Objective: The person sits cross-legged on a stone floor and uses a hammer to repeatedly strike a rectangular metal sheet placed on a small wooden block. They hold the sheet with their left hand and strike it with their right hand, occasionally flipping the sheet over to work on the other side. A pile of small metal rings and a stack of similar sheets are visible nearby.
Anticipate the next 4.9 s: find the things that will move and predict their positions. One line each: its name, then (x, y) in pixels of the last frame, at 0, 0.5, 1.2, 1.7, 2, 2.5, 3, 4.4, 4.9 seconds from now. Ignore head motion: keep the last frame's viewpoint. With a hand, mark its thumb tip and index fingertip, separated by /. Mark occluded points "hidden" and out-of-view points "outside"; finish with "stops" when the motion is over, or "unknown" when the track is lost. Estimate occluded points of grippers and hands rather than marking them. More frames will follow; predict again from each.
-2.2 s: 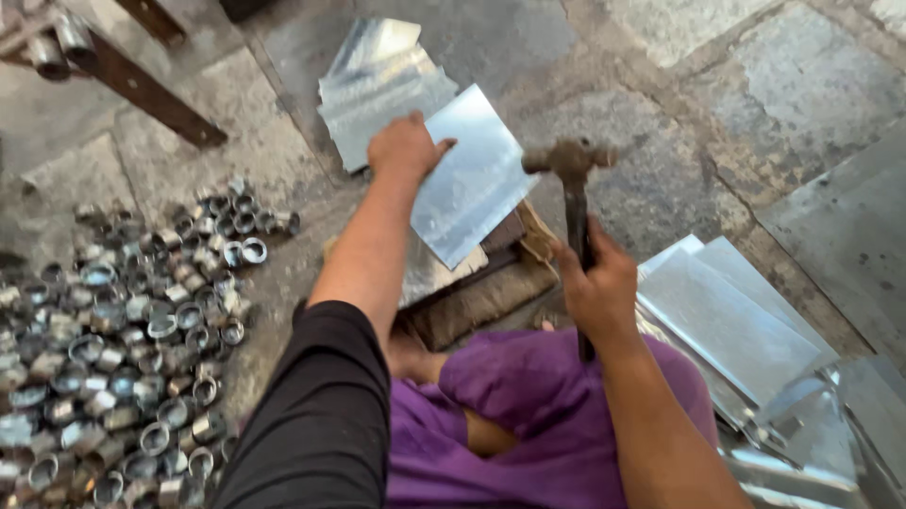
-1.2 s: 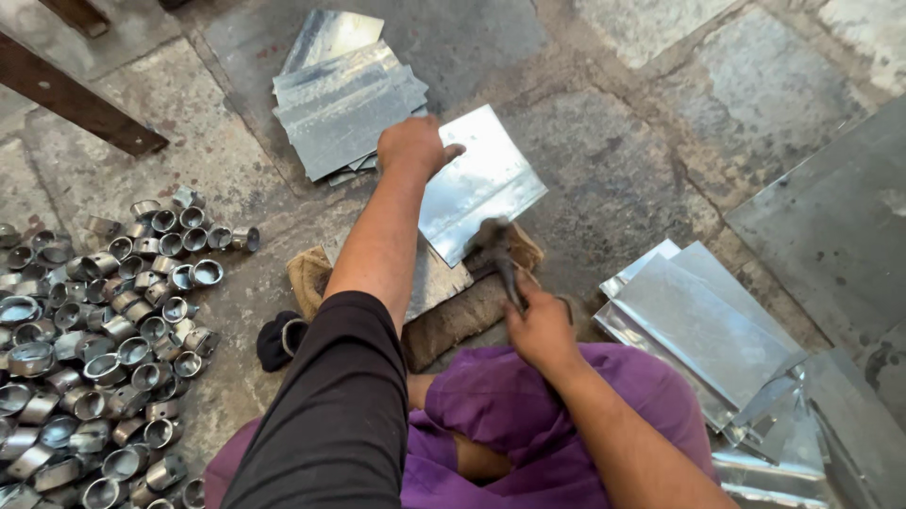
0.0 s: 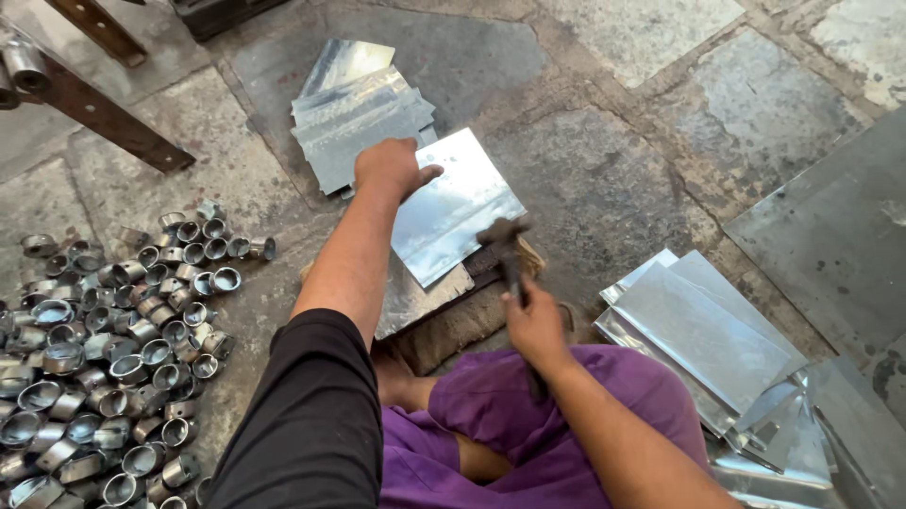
metal hammer: (511, 273) (549, 253) (539, 250) (538, 255) (545, 255) (543, 255) (458, 269) (478, 255) (476, 266)
flat rectangular metal sheet: (449, 206) (441, 213) (417, 224) (403, 249) (402, 238) (431, 266) (432, 263) (357, 106) (357, 106)
left hand: (442, 174)/(413, 155) (436, 181)/(404, 162) (394, 203)/(358, 196) (365, 282)/(380, 292) (357, 285)/(382, 289) (366, 298)/(349, 293) (365, 299)/(352, 289) (372, 250)/(374, 241) (375, 298)/(374, 290)
right hand: (513, 290)/(521, 278) (531, 276)/(545, 256) (527, 269)/(532, 259) (527, 265)/(527, 268) (535, 264)/(534, 264) (535, 289)/(541, 274) (470, 285)/(470, 261) (490, 291)/(493, 253) (555, 261)/(570, 235)

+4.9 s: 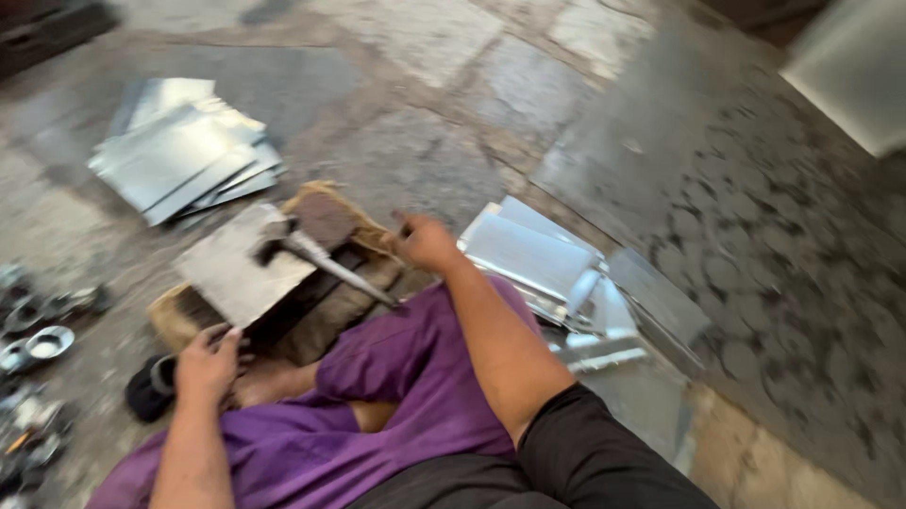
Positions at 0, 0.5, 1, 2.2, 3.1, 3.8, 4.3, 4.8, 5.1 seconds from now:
metal hammer: (314, 256) (314, 256) (314, 256) (314, 256) (314, 256) (312, 270) (331, 293) (522, 222) (304, 307)
creased rectangular metal sheet: (527, 257) (527, 257) (531, 253) (294, 247) (177, 288) (168, 289) (167, 280) (162, 282) (157, 282)
left hand: (236, 331)/(234, 326) (243, 330)/(239, 330) (258, 327)/(256, 322) (266, 299)/(191, 269) (173, 311)/(153, 315) (167, 311)/(141, 316) (172, 299)/(134, 314) (168, 299)/(115, 316) (166, 299)/(120, 309)
right hand: (393, 242)/(402, 220) (577, 279)/(597, 278) (574, 264)/(576, 270) (385, 213)/(368, 204) (394, 286)/(403, 254) (330, 302)/(328, 302) (335, 338)/(336, 328) (415, 242)/(398, 258) (347, 315)/(366, 331)

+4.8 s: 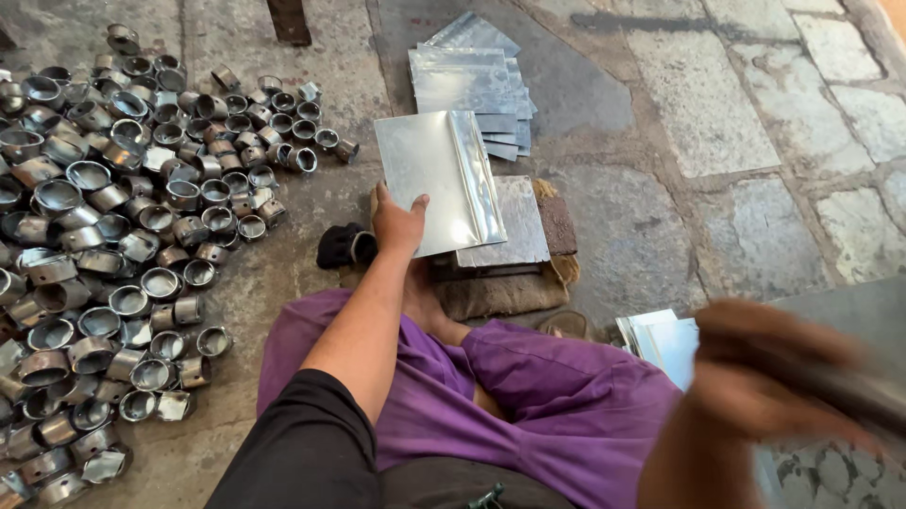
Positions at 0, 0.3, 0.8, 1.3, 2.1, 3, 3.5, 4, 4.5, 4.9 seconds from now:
metal hammer: (842, 393) (509, 280) (762, 450) (842, 413) (817, 466) (535, 260) (719, 398) (672, 322) (627, 248) (581, 287)
left hand: (425, 196)/(381, 179) (426, 196)/(389, 177) (430, 199)/(391, 181) (426, 199)/(377, 179) (430, 201)/(378, 177) (430, 206)/(381, 180) (435, 210)/(388, 183) stops
right hand: (693, 322)/(658, 318) (545, 316)/(538, 337) (596, 320)/(577, 336) (729, 344)/(754, 342) (667, 342)/(657, 337) (552, 331)/(553, 343) (618, 347)/(607, 351) (717, 332)/(705, 321) (623, 321)/(605, 337) (566, 332)/(567, 335)

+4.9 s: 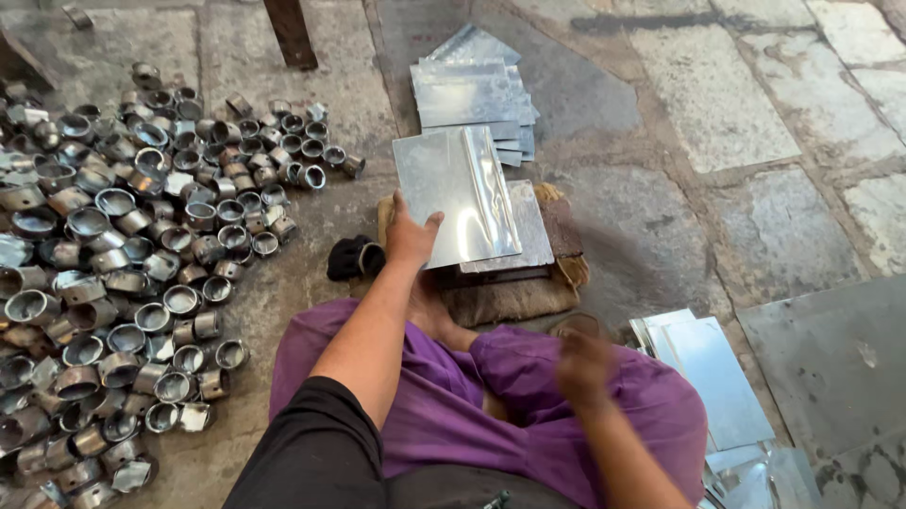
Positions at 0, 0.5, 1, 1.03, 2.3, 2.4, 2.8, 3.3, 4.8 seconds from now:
metal hammer: (587, 283) (663, 272) (780, 256) (832, 338) (599, 262) (716, 292) (664, 296) (788, 299) (736, 356)
left hand: (440, 213)/(392, 188) (439, 214)/(394, 190) (437, 216)/(396, 191) (437, 216)/(395, 192) (437, 224)/(404, 201) (439, 223)/(401, 200) (442, 219)/(415, 206) (437, 222)/(409, 200) (440, 221)/(408, 199)
right hand: (572, 327)/(574, 331) (736, 325)/(712, 329) (677, 333)/(661, 328) (723, 354)/(701, 341) (580, 322)/(568, 331) (649, 337)/(627, 319) (588, 297)/(590, 294) (718, 330)/(722, 322) (576, 311)/(582, 299)

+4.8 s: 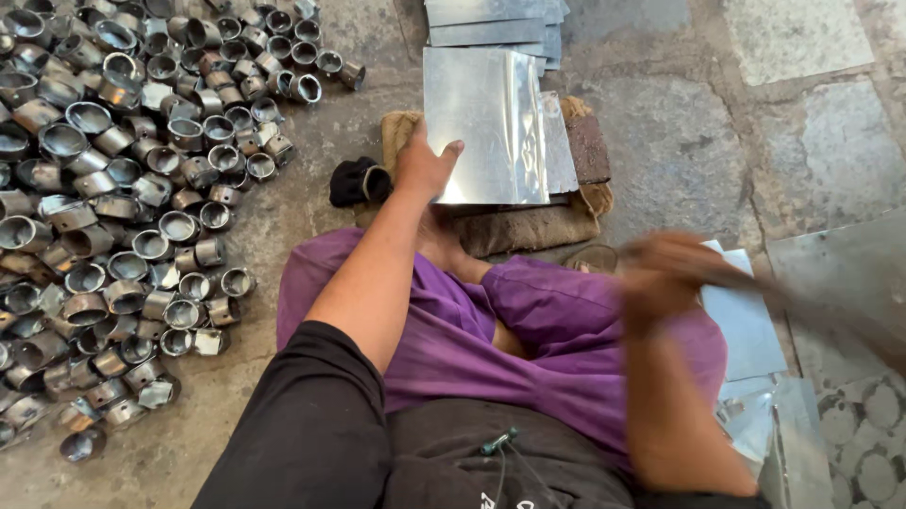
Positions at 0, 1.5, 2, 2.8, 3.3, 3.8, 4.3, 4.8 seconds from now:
metal hammer: (786, 301) (580, 149) (839, 351) (555, 177) (796, 319) (856, 271) (771, 130) (586, 151)
creased rectangular metal sheet: (484, 126) (487, 128) (486, 133) (483, 138) (484, 141) (485, 146) stops
right hand: (608, 246)/(616, 233) (583, 238)/(591, 231) (620, 240)/(628, 231) (566, 231)/(578, 229) (613, 237)/(623, 231) (738, 233)/(743, 227) (681, 220)/(693, 204) (591, 224)/(602, 210)

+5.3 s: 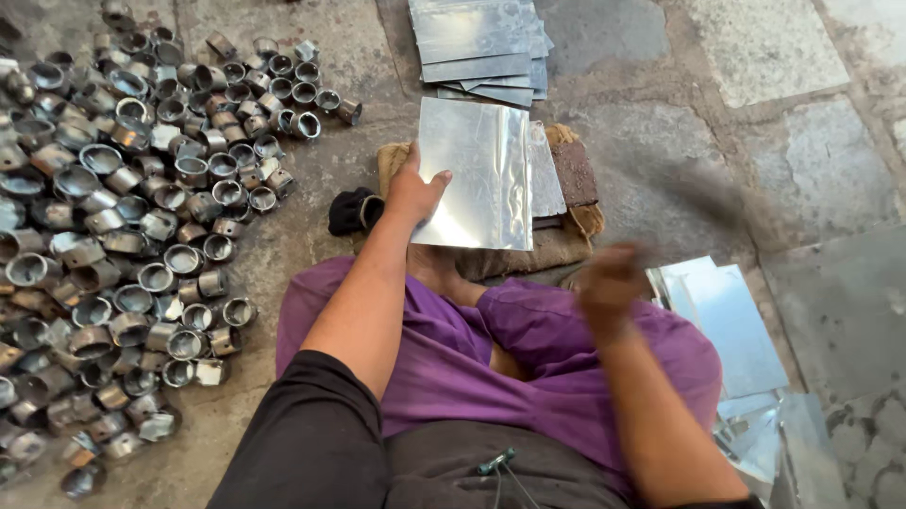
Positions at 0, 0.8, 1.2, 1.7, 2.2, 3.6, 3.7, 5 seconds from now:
metal hammer: (665, 219) (643, 217) (837, 262) (837, 148) (579, 182) (655, 145) (797, 175) (808, 159)
creased rectangular metal sheet: (473, 174) (476, 183) (476, 193) (472, 195) (470, 195) (471, 206) (472, 202) (464, 207)
left hand: (446, 173)/(409, 140) (449, 178)/(417, 140) (449, 183)/(417, 144) (445, 185)/(415, 151) (443, 183)/(416, 148) (442, 187)/(416, 151) (442, 189)/(417, 153) (435, 191)/(412, 156)
right hand: (611, 243)/(620, 233) (582, 241)/(592, 224) (873, 265)/(843, 247) (782, 215)/(753, 205) (584, 234)/(591, 228) (696, 224)/(686, 206) (792, 222)/(757, 212) (726, 207)/(730, 201)

